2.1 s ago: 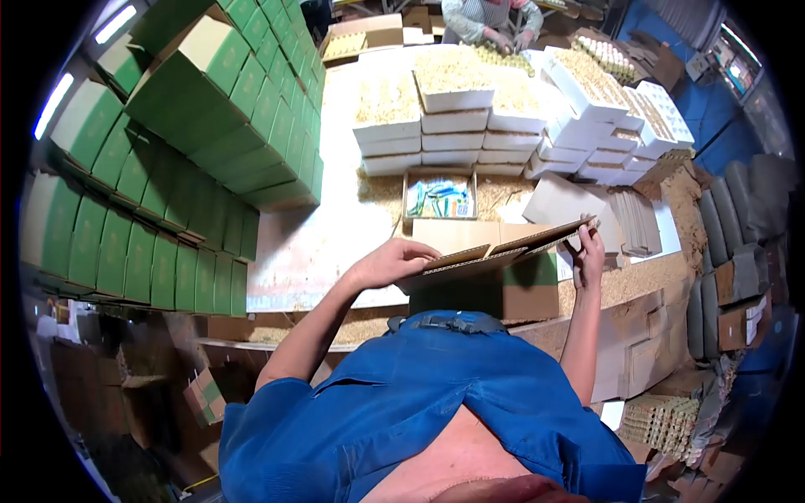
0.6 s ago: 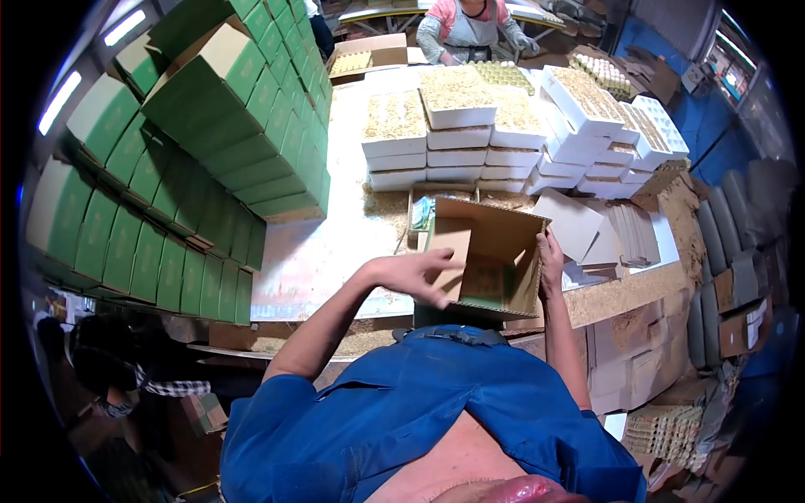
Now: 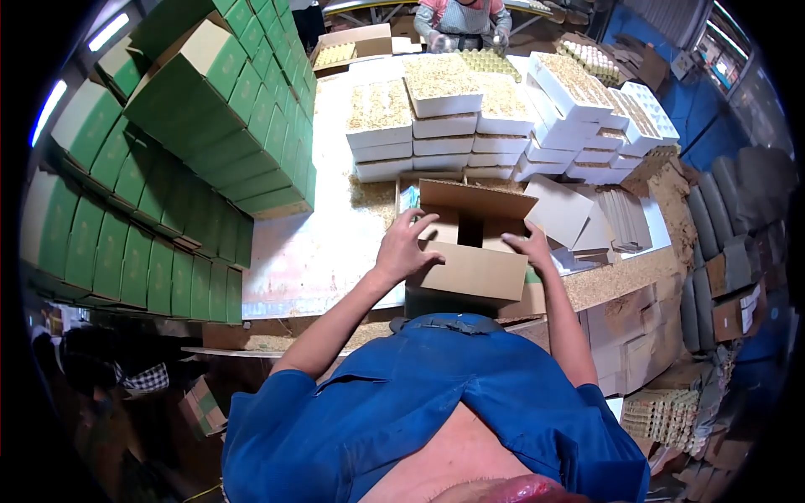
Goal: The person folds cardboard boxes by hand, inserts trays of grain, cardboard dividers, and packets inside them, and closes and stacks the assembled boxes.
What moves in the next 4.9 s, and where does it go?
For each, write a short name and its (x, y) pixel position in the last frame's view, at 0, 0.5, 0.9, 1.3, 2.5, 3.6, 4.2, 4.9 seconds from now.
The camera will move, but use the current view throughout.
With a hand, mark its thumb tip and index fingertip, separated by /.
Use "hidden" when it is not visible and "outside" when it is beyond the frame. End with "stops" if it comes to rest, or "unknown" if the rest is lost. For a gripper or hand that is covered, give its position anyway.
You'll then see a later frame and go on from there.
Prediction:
green and brown cardboard box: (468, 249) (466, 266) (465, 267) (478, 255) (472, 255) (467, 255) (455, 266) (462, 287)
white foam tray of grain: (443, 82) (443, 82) (443, 82) (443, 82) (441, 85) (455, 103) (514, 222) (468, 249)
left hand: (440, 257)/(432, 215) (438, 253)/(418, 206) (437, 251)/(433, 223) (414, 200)/(417, 219) (430, 255)/(412, 235) (429, 255)/(413, 233) (429, 254)/(419, 235) (416, 245)/(423, 245)
right hand: (506, 238)/(513, 223) (511, 272)/(508, 251) (497, 314)/(513, 277) (531, 227)/(538, 211) (461, 85)/(468, 92) (495, 114)/(494, 120) (578, 199)/(575, 201) (512, 208)/(518, 211)

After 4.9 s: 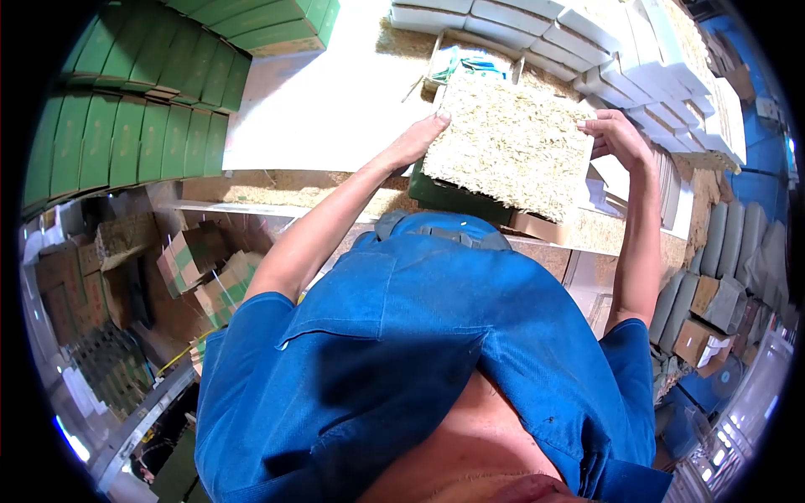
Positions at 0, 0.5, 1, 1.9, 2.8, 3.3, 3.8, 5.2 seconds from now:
green and brown cardboard box: (484, 182) (499, 156) (505, 157) (505, 157) (505, 157) (505, 157) (501, 158) hidden
cardboard divider sheet: (622, 147) (622, 147) (602, 129) (651, 116) (495, 160) (503, 157) (499, 161) hidden
small blue-green and white packet: hidden hidden hidden (481, 75) (491, 115) (473, 160) (471, 155) hidden
left hand: (449, 119)/(456, 119) (461, 122)/(454, 134) (451, 64)/(451, 52) (489, 70)/(488, 67) (490, 110)/(492, 108) (479, 152)/(473, 145) (443, 114)/(443, 101) unknown
right hand: (582, 124)/(587, 131) (566, 135)/(565, 137) (599, 150)/(613, 134) (669, 152)/(669, 146) (529, 144)/(532, 126) (518, 186)/(519, 162) (563, 185)/(558, 173) outside

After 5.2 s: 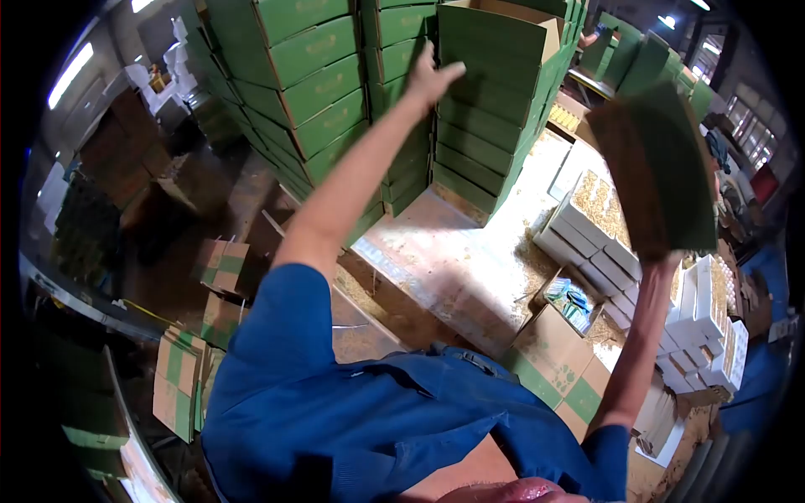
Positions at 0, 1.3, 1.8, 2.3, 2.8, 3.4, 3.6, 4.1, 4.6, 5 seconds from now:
green and brown cardboard box: (654, 170) (502, 15) (501, 23) stops
green and brown cardboard box: (556, 371) (556, 371) (556, 371) (554, 375) (559, 369) (579, 362) (573, 362) (578, 367) (576, 378) (580, 356)
left hand: (467, 68)/(431, 44) (464, 22)/(455, 24) (451, 54)/(435, 43) (521, 355)/(520, 345) (517, 338)/(527, 326) (563, 328)/(558, 326) (557, 319)/(549, 326) (560, 331)/(565, 339) (563, 354)/(563, 353) (574, 314)/(585, 299)
right hand: (682, 219)/(672, 201) (539, 20)/(547, 38) (632, 182)/(628, 201) (589, 405)/(601, 406) (613, 403)/(616, 407) (650, 384)/(647, 381) (645, 377)/(642, 377) (649, 379)/(642, 378) (645, 389)/(643, 392) (639, 387)/(649, 369)

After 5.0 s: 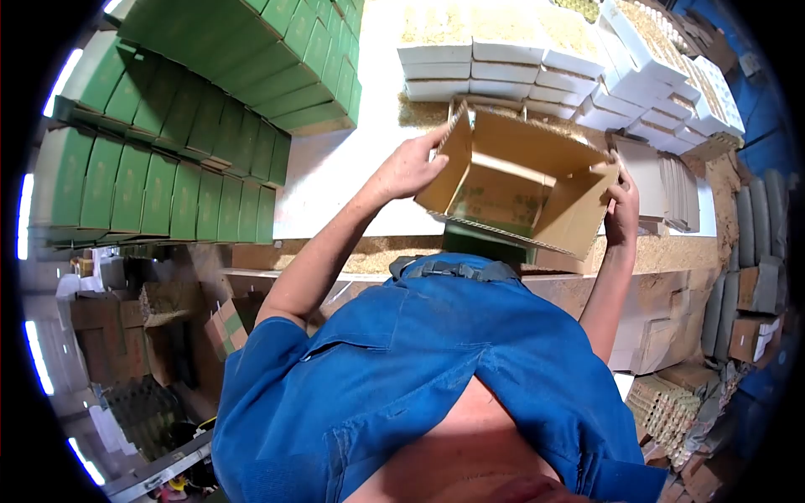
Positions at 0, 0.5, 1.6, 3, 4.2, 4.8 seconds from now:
green and brown cardboard box: (518, 182) (520, 183) (519, 197) (530, 196) (523, 195) (523, 198)
white foam tray of grain: (572, 35) (572, 35) (572, 35) (572, 35) (572, 50) (587, 83)
left hand: (445, 158)/(452, 131) (499, 173)/(488, 128) (490, 188)/(470, 139) (472, 164)/(472, 177) (485, 186)/(472, 163) (485, 186)/(469, 164)
right hand: (607, 185)/(609, 155) (588, 157)/(579, 150) (556, 207)/(553, 197) (564, 162)/(577, 162) (605, 76)/(609, 93) (608, 102)/(598, 104)

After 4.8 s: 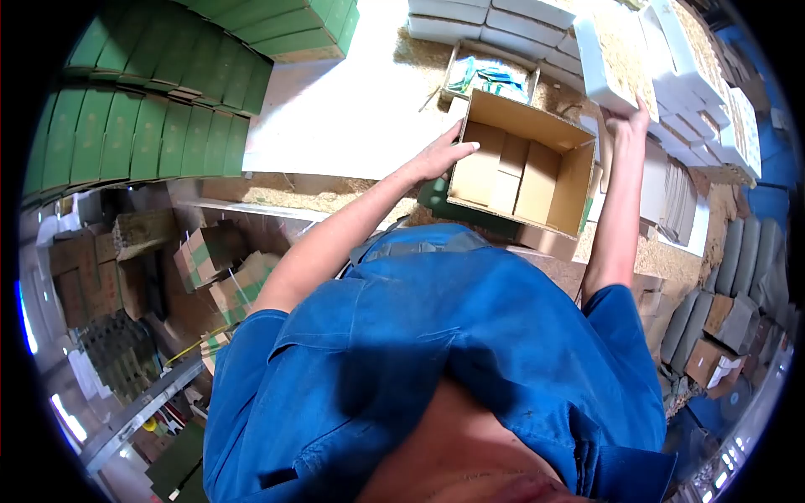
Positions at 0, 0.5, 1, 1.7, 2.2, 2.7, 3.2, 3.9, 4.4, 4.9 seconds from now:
green and brown cardboard box: (518, 170) (506, 165) (505, 185) (515, 168) stops
white foam tray of grain: (616, 65) (591, 170) (534, 167) (510, 168) (512, 172) (512, 172) (512, 172) (512, 172) (512, 172) hidden
cardboard divider sheet: (652, 182) (652, 182) (652, 182) (652, 182) (647, 170) (646, 163) (667, 148) (597, 141) (543, 163) (506, 157)
left hand: (477, 148)/(464, 118) (480, 146)/(461, 121) (468, 134)/(471, 129) (484, 138)/(469, 93) (484, 136)/(476, 100) (488, 132)/(473, 99) (468, 75)/(458, 71) (460, 76)/(455, 76) stops
right hand: (636, 93)/(623, 90) (644, 210)/(632, 195) (593, 180)/(582, 179) (564, 185)/(568, 186) (633, 202)/(645, 184) (647, 194)/(647, 186) (679, 192)/(682, 195) (661, 186)/(666, 179) (595, 154)/(596, 149) (549, 140)/(557, 129)

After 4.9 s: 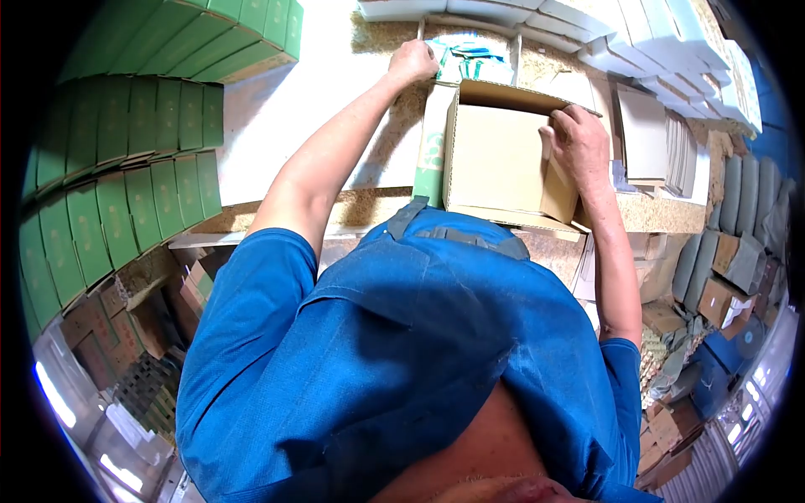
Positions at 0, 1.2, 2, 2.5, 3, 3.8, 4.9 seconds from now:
green and brown cardboard box: (516, 157) (516, 157) (515, 161) (502, 161) outside hidden hidden
cardboard divider sheet: (503, 161) (513, 189) (513, 189) hidden hidden hidden hidden
small blue-green and white packet: (443, 60) (517, 128) (511, 153) (511, 153) hidden hidden hidden
left hand: (433, 63)/(430, 62) (464, 129)/(469, 109) (480, 166)/(476, 123) (464, 167)/(462, 121) unknown
right hand: (548, 132)/(556, 118) (514, 128)/(516, 133) (545, 170)/(555, 153) (557, 178)/(561, 163) outside unknown

